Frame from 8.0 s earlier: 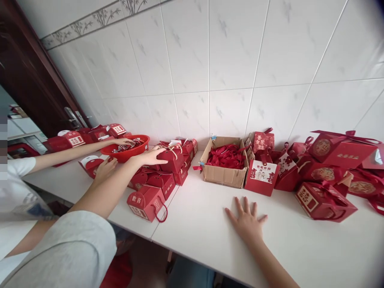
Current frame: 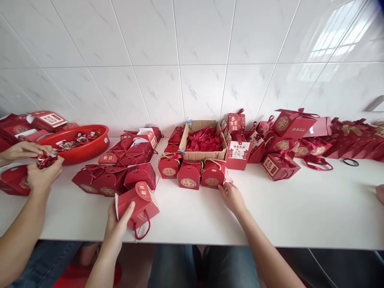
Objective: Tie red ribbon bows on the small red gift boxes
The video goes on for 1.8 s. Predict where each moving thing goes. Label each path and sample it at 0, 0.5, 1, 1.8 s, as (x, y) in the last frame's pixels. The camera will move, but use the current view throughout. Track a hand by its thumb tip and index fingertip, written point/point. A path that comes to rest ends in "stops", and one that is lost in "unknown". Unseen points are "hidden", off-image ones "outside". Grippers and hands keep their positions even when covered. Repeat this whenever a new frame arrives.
red gift box with red cord handle: (137, 206) (163, 214) (214, 218) (248, 210)
left hand: (134, 201)/(117, 195) (159, 211)/(148, 198) (213, 247)/(201, 205) (164, 215)/(147, 199)
right hand: (219, 187)/(224, 194) (191, 195)/(189, 192) (218, 248)/(227, 201) (238, 233)/(276, 216)

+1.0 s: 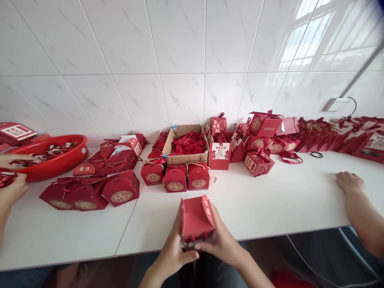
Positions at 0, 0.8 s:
red gift box with red cord handle: (197, 219) (230, 207)
left hand: (195, 248)/(184, 208) (146, 223)/(128, 209)
right hand: (201, 249)/(209, 201) (221, 231)/(254, 210)

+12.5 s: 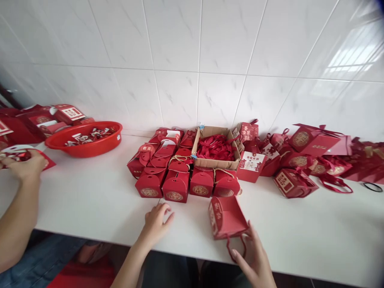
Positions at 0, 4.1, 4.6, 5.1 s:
red gift box with red cord handle: (227, 218) (208, 215) (207, 213) (207, 211)
left hand: (172, 213)/(171, 213) (194, 233)/(187, 213) (194, 234)/(185, 214) (195, 226)/(181, 204)

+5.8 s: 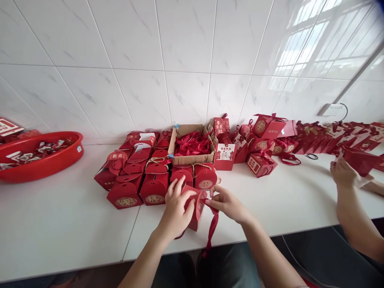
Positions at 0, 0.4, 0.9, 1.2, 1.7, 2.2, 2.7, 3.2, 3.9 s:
red gift box with red cord handle: (193, 206) (192, 207) (188, 207) (187, 208) (187, 212) stops
red satin ribbon: (213, 222) (211, 219) (203, 204) (212, 214) (205, 226) (204, 226) (204, 226) (205, 227) (206, 229)
left hand: (191, 198)/(196, 197) (193, 197)/(196, 201) (185, 172)/(188, 175) (177, 199)/(176, 199) (172, 201)/(171, 209) (172, 200)/(171, 208) (171, 200)/(170, 208) (171, 201)/(169, 210) (171, 202)/(169, 211)
right hand: (205, 200)/(212, 199) (200, 199)/(206, 198) (201, 187)/(198, 191) (235, 196)/(233, 198) (188, 198)/(189, 207) (185, 196)/(185, 204) (185, 196)/(185, 205) (185, 199)/(187, 210) (184, 201)/(185, 210)

